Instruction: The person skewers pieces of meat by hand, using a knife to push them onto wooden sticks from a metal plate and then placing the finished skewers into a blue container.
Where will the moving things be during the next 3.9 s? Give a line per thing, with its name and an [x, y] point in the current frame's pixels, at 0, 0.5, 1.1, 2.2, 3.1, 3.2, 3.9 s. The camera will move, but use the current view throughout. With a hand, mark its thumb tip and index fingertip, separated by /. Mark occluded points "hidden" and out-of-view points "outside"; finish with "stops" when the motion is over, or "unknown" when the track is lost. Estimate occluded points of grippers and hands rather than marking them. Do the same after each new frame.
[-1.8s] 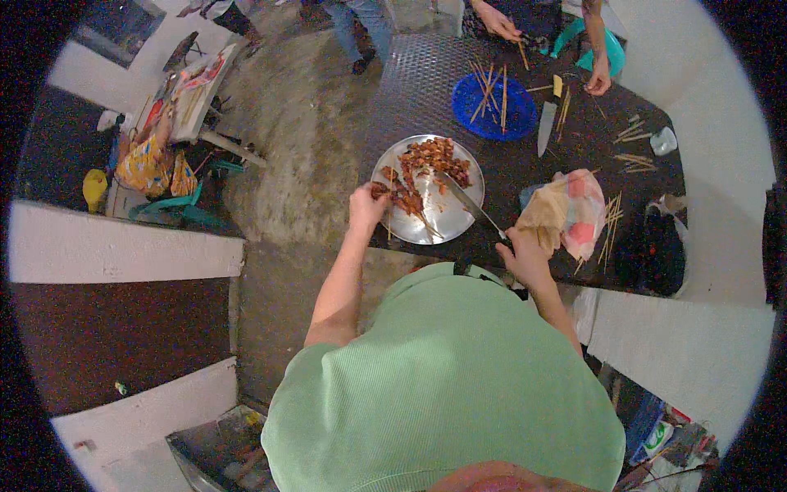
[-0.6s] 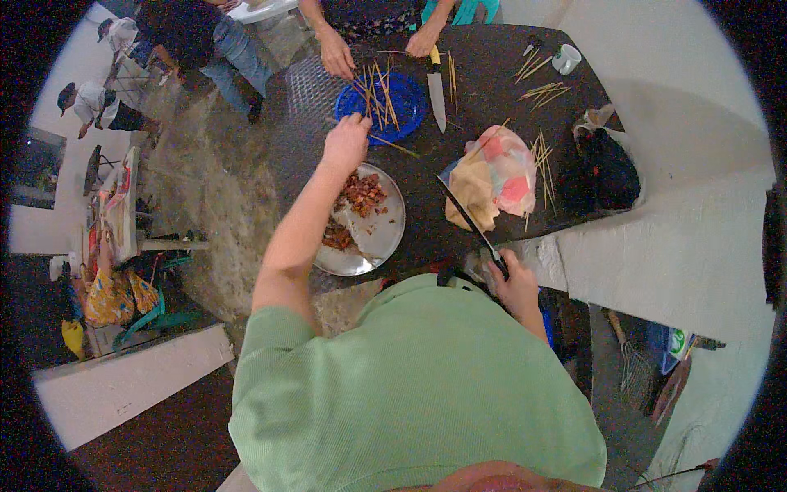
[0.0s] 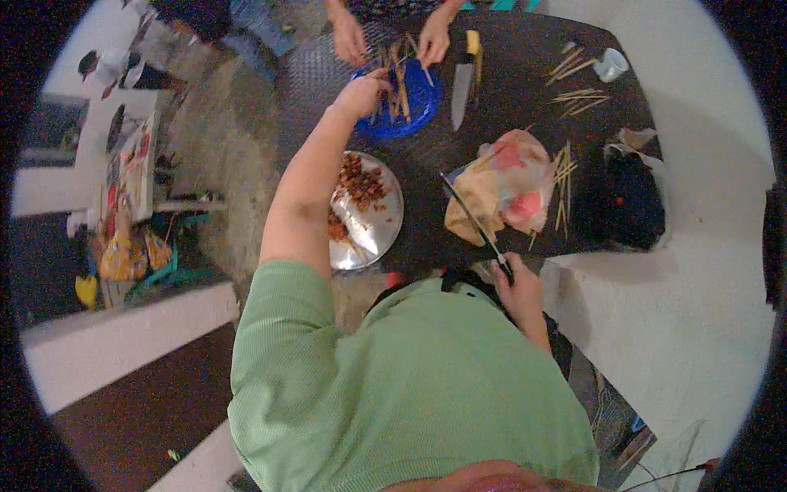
black-handled kitchen knife: [476, 224] [409, 219] [392, 229] [387, 232] [382, 232] [382, 231] [377, 240]
wooden skewer with grilled meat: [340, 225] [340, 225] [322, 231] [338, 243] [332, 251] stops
left hand: [374, 96]/[391, 89] [331, 230]/[325, 227] [337, 248]/[331, 247] [334, 269]/[331, 260] stops
right hand: [496, 268]/[506, 255] [447, 248]/[451, 231] [427, 260]/[436, 245] [419, 258]/[427, 245] [417, 253]/[425, 241] stops

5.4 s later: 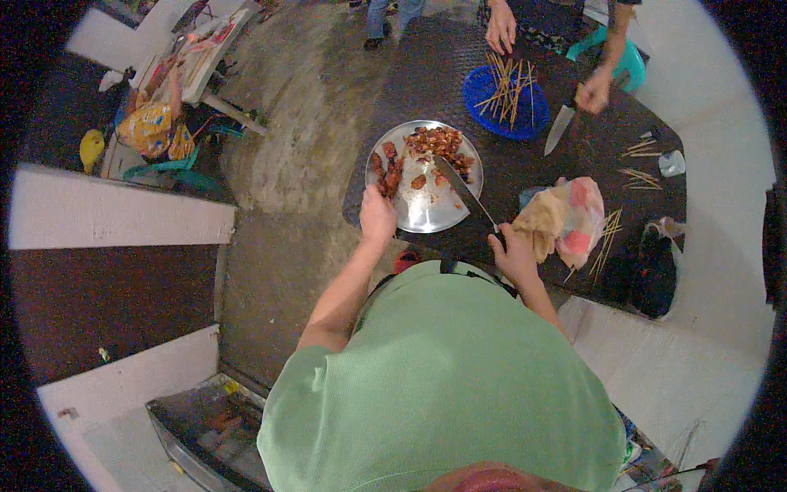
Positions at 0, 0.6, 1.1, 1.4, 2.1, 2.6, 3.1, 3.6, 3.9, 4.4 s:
black-handled kitchen knife: [469, 199] [470, 207] [455, 216] [451, 217] [450, 217] [437, 196] [449, 213] [462, 219] [472, 210] [466, 212]
chunk of grilled meat: [418, 182] [417, 188] [419, 197] [418, 198] [419, 195] [416, 189] [417, 188] [415, 187] [424, 192] [421, 195]
left hand: [386, 199]/[381, 192] [416, 192]/[422, 180] [424, 205]/[416, 185] [423, 204]/[414, 189] [426, 201]/[418, 188] [422, 192]/[415, 183] [421, 191]/[416, 185] [421, 190]/[412, 180] [429, 197]/[419, 183] [423, 200]/[427, 184]
right hand: [491, 237]/[500, 230] [493, 247]/[501, 239] [479, 252]/[488, 247] [475, 253]/[485, 249] [470, 251]/[477, 247] [462, 234]/[464, 227] [475, 253]/[476, 243] [486, 256]/[495, 250] [489, 246]/[498, 242] [488, 250]/[498, 245]

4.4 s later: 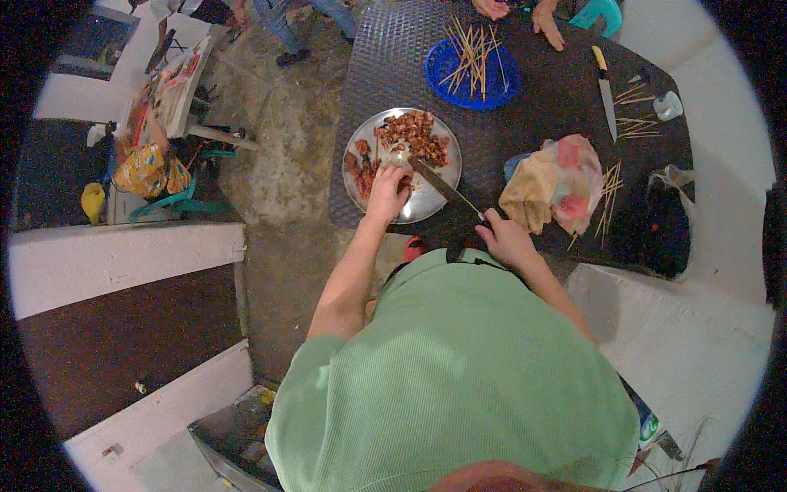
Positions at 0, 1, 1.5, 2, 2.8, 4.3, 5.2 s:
black-handled kitchen knife: [450, 193] [439, 200] [446, 206] [452, 180] [446, 179] [422, 207] [429, 191]
wooden skewer with grilled meat: [375, 169] [375, 169] [375, 169] [375, 169] [372, 179] [377, 203] [379, 208]
chunk of grilled meat: [403, 183] [401, 187] [402, 184] [397, 169] hidden hidden hidden
left hand: [407, 188]/[408, 172] [407, 188]/[401, 181] [407, 186]/[397, 177] [406, 169]/[395, 162] [379, 195]/[367, 189] [374, 215]/[372, 208] [371, 226]/[369, 222]
right hand: [479, 228]/[490, 221] [468, 232]/[476, 222] [477, 236]/[484, 227] [481, 211]/[488, 203] [479, 211]/[488, 203] [455, 232]/[464, 225] [465, 220]/[473, 209]

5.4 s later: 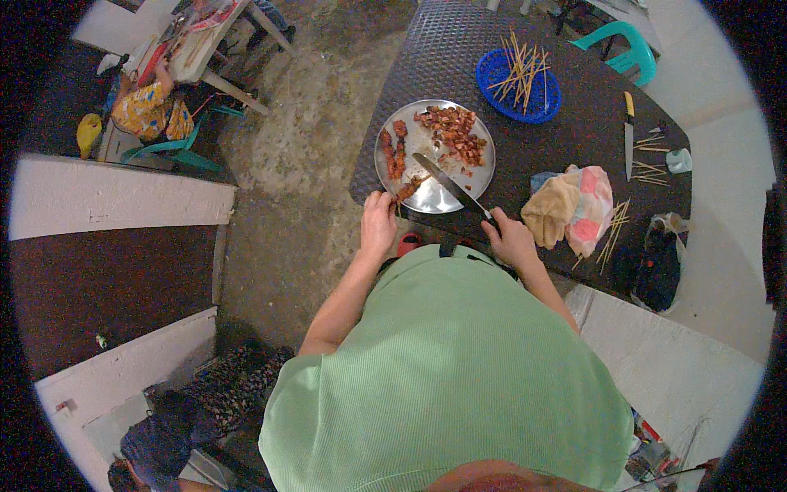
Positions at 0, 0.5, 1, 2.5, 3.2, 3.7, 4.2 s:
black-handled kitchen knife: [456, 191] [451, 203] [461, 192] [457, 207] [453, 207] [458, 195] [464, 189]
wooden skewer with grilled meat: [407, 191] [412, 192] [411, 193] [403, 188] [404, 190] [404, 191] [372, 180]
left hand: [392, 207]/[393, 201] [397, 205]/[396, 201] [396, 209]/[395, 204] [395, 203]/[392, 201] [396, 203]/[393, 200] [394, 205]/[392, 203] [360, 201]/[360, 192]

